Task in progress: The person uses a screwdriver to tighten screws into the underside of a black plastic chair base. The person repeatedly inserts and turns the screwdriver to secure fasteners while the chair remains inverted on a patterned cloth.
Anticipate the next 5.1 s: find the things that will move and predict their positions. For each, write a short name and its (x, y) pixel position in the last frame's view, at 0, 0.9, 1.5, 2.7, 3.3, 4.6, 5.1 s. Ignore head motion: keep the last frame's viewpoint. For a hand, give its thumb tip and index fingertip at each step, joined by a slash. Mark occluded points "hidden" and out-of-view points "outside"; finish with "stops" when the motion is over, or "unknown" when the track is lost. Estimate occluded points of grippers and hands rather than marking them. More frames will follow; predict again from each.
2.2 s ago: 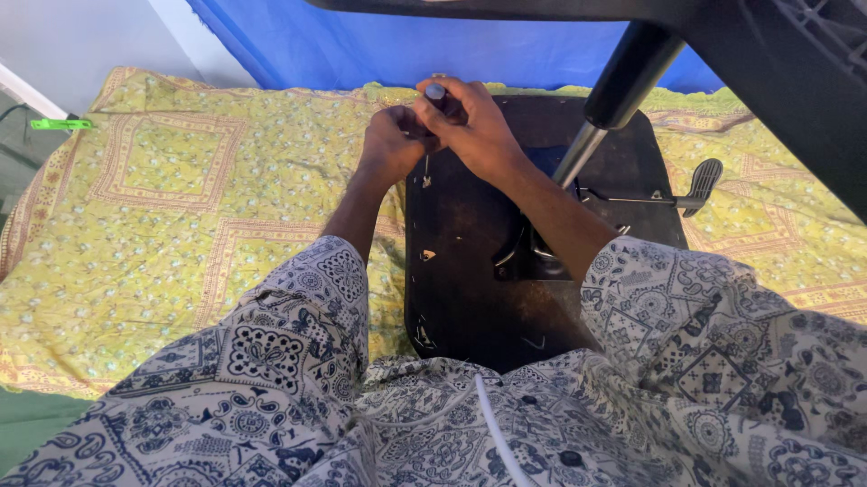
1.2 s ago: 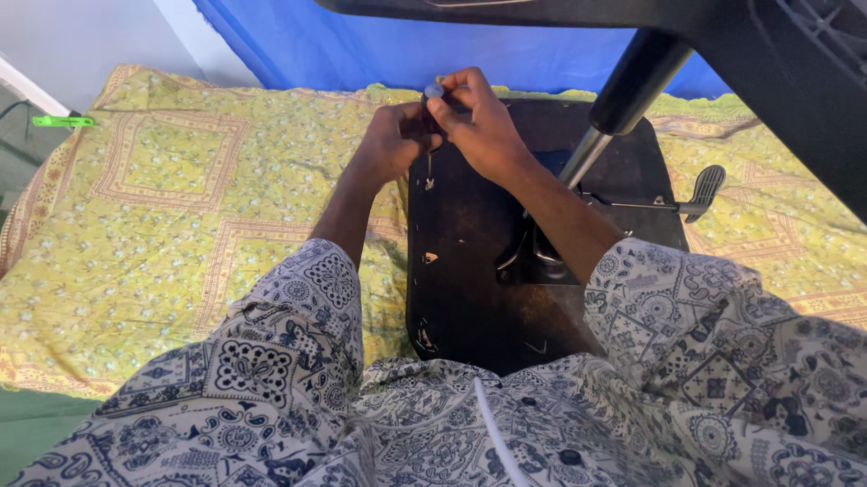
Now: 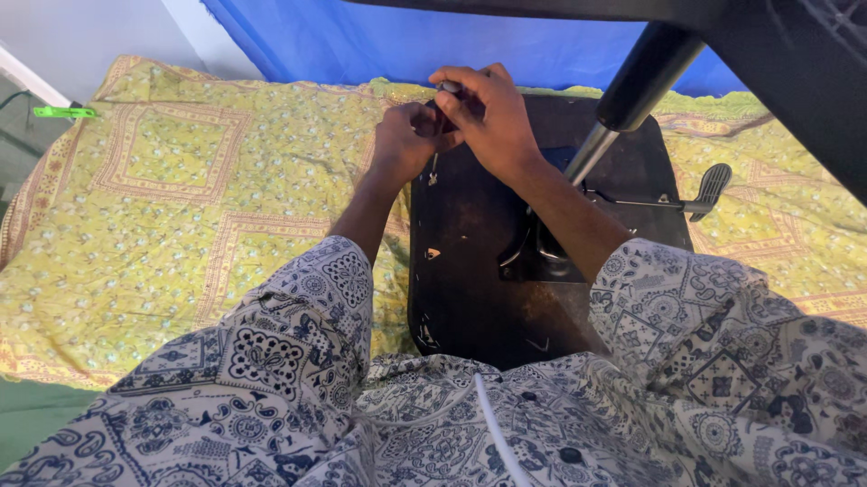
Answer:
left hand: (458, 140)/(436, 132) (442, 141)/(447, 119) (439, 128)/(442, 114) (433, 146)/(442, 127) (438, 142)/(447, 120) (440, 143)/(444, 123) (451, 151)/(433, 130)
right hand: (441, 101)/(436, 79) (462, 114)/(448, 81) (454, 96)/(462, 78) (448, 104)/(444, 90) (452, 101)/(439, 80) (448, 100)/(452, 75) (442, 100)/(457, 75)

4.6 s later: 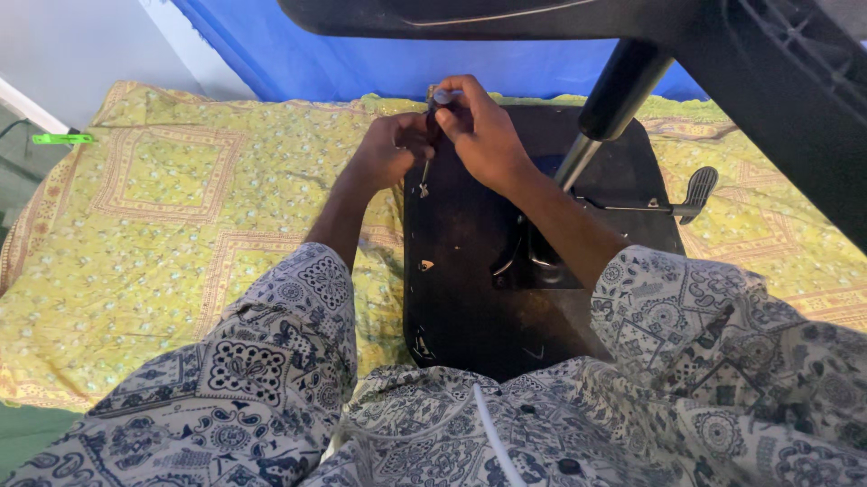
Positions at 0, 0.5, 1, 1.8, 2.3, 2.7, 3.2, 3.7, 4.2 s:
screwdriver with dark red handle: (432, 133) (439, 136) (455, 140) (508, 242) (542, 251) (601, 275) (607, 288) (607, 297) (590, 306)
black star-shaped chair base: (702, 20) (702, 20) (702, 20) (702, 20) (702, 20) (702, 20) (627, 35) (600, 39) (574, 58)
small silver screw: (424, 188) (424, 188) hidden hidden (513, 253) hidden hidden hidden hidden
left hand: (432, 156)/(437, 136) (444, 163)/(426, 143) (413, 177)/(413, 176) (481, 245)/(479, 243) (507, 250)/(510, 252) (524, 225)/(530, 224) (648, 175)/(669, 172) (598, 172)/(626, 187) (634, 180)/(667, 183)
right hand: (439, 114)/(443, 90) (434, 115)/(447, 90) (461, 121)/(463, 95) (484, 250)/(485, 241) (515, 259)/(522, 245) (555, 249)/(562, 239) (576, 247)/(597, 242) (570, 248)/(593, 223) (583, 245)/(609, 237)

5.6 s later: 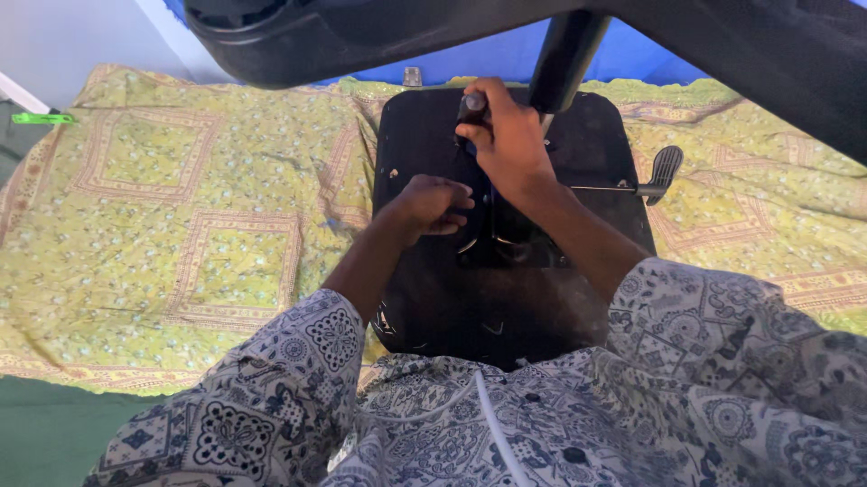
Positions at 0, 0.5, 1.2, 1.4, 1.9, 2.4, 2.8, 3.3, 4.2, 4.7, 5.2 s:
screwdriver with dark red handle: (469, 119) (476, 116) (479, 101) (478, 99) (476, 99) (477, 103) (478, 105) (469, 110) (470, 102) (471, 117) (478, 116)
left hand: (466, 194)/(470, 191) (470, 199)/(475, 208) (468, 206)/(470, 215) (469, 208)/(471, 215) (462, 227)/(458, 234) (459, 223)/(456, 227) (458, 223)/(454, 229) (464, 121)/(464, 98) (464, 99)/(460, 96) (499, 114)/(479, 89) (480, 91)/(468, 64)
right hand: (458, 127)/(472, 92) (476, 125)/(477, 96) (479, 99)/(489, 68) (478, 99)/(490, 68) (479, 101)/(487, 70) (481, 108)/(488, 76) (483, 113)/(488, 77) (475, 114)/(484, 80) (484, 112)/(482, 59) (470, 94)/(472, 73) (471, 106)/(477, 77)

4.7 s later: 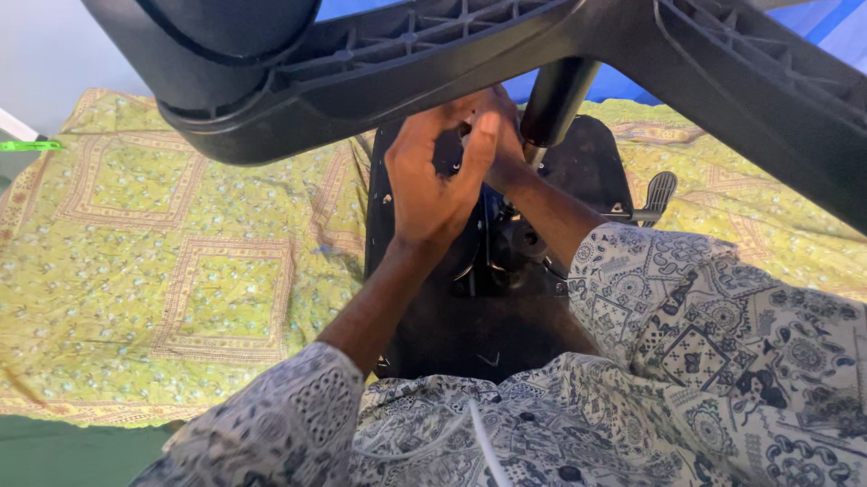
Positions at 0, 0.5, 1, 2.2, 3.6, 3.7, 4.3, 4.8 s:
screwdriver with dark red handle: (465, 131) (471, 131) (475, 124) (467, 114) stops
left hand: (488, 124)/(469, 102) (469, 102)/(458, 79) (433, 71)/(436, 63) (455, 106)/(452, 99) (466, 127)/(465, 106) (464, 126)/(465, 108) (467, 128)/(457, 106) (453, 126)/(450, 102)
right hand: (463, 110)/(465, 91) (465, 122)/(470, 94) (476, 130)/(477, 96) (464, 110)/(475, 94) (470, 104)/(478, 66) (470, 106)/(475, 65) (457, 109)/(479, 85) (453, 105)/(481, 91)

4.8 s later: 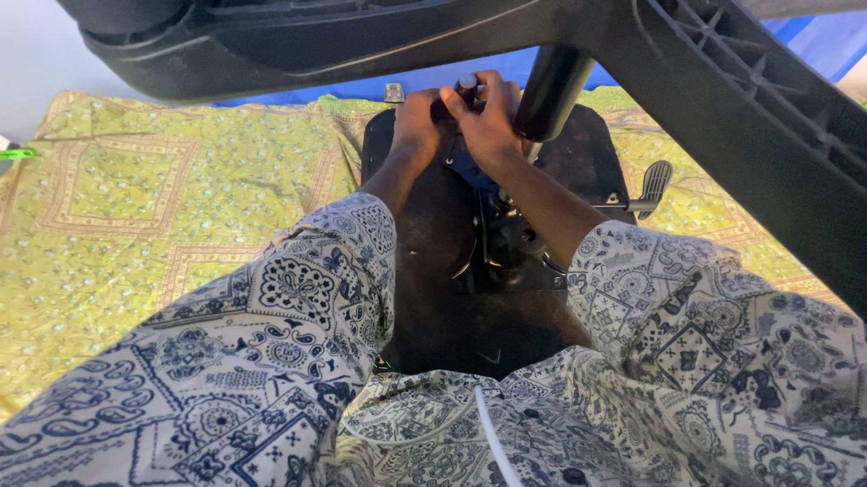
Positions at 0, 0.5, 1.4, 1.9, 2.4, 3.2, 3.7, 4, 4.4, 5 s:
right hand: (448, 98)/(475, 85) (464, 100)/(485, 70) (447, 106)/(478, 80) (454, 99)/(480, 76) (449, 107)/(468, 83) (449, 107)/(465, 79) (438, 104)/(450, 100) (459, 100)/(476, 80) (442, 105)/(458, 92) (445, 98)/(474, 87)

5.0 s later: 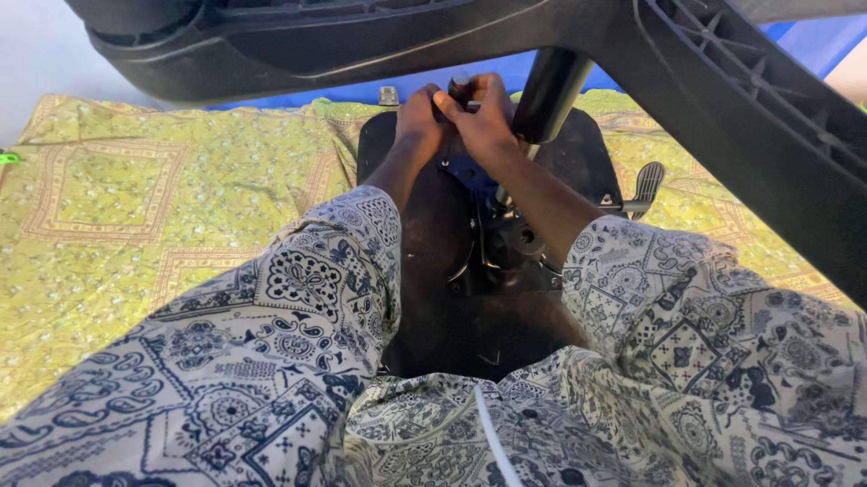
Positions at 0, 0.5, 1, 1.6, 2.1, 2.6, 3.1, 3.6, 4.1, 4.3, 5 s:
right hand: (440, 99)/(469, 88) (458, 97)/(472, 76) (458, 103)/(473, 78) (452, 101)/(465, 80) (435, 105)/(449, 85) (448, 94)/(455, 84) (457, 96)/(477, 80) (448, 102)/(475, 86) (440, 97)/(457, 91) (447, 93)/(470, 81) (448, 95)/(460, 84)

